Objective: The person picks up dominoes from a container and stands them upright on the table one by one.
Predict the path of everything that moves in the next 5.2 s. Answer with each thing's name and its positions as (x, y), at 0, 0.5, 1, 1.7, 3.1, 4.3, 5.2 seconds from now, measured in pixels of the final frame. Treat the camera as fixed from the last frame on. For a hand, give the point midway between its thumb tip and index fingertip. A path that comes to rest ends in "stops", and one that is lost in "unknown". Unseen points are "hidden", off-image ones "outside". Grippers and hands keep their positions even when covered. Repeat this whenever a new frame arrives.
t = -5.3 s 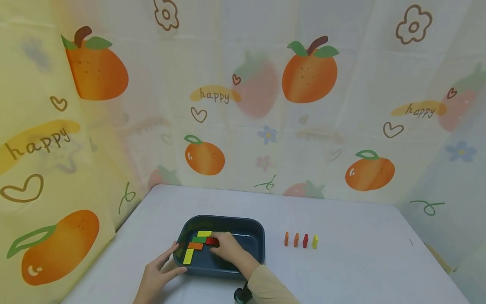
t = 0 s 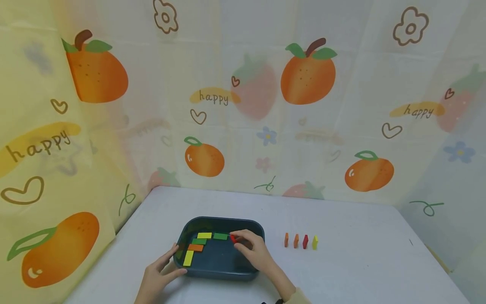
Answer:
red domino: (233, 238) (237, 239) (245, 239) (255, 236) (291, 226) (315, 230) (326, 234)
right hand: (228, 237) (232, 238) (239, 238) (250, 235) (285, 227) (310, 227) (321, 232)

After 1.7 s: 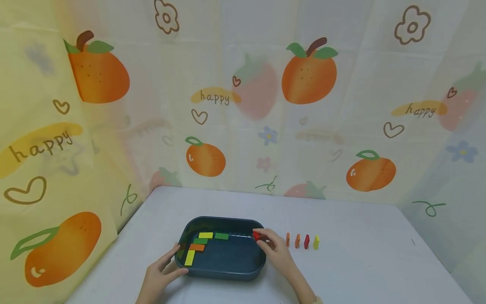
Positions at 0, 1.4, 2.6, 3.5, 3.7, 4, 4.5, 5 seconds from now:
red domino: (256, 236) (292, 226) (317, 229) (328, 234) (328, 236) (328, 238) stops
right hand: (251, 234) (286, 227) (311, 227) (322, 232) (322, 233) (322, 236) stops

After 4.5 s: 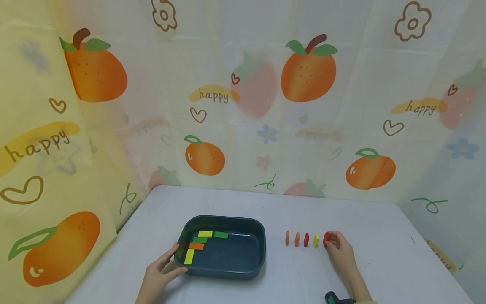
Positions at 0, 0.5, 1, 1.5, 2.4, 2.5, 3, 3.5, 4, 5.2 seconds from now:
right hand: (321, 236) (321, 237) (320, 237) (322, 232) (310, 223) (306, 221) (283, 215) (256, 218) (233, 221) (196, 237)

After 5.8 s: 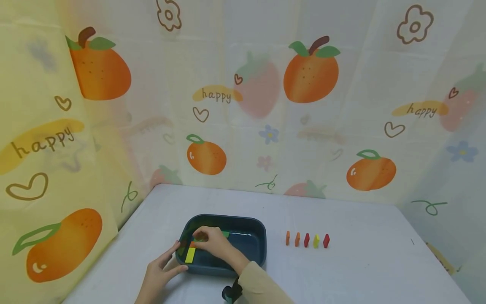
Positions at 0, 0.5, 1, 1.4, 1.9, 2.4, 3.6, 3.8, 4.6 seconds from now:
yellow domino: (190, 255) (190, 255) (189, 258) (189, 258) (194, 257) (197, 259) (196, 256) (196, 254) (200, 250)
right hand: (188, 239) (190, 247) (187, 255) (190, 258) (191, 256) (192, 255) (193, 257) (193, 255) (197, 251)

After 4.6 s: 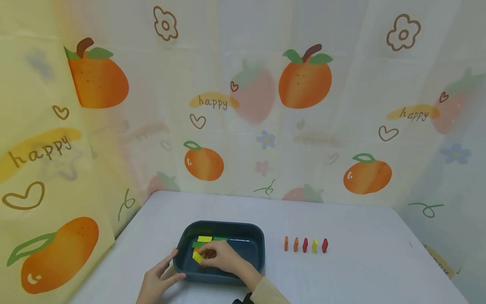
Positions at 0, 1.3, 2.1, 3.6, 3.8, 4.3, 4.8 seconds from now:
yellow domino: (197, 257) (218, 249) (226, 248) (252, 248) (256, 248) (266, 249) (277, 252)
right hand: (194, 258) (213, 248) (222, 248) (247, 248) (251, 247) (261, 247) (271, 251)

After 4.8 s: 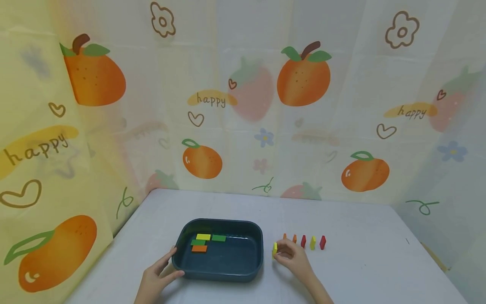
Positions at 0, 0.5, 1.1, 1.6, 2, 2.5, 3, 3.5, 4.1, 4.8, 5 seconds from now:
yellow domino: (275, 250) (281, 254) (285, 257) stops
right hand: (269, 249) (275, 253) (280, 258) (281, 259) (281, 259) (280, 255) (276, 246) (263, 236) (248, 230) (232, 231) (227, 232)

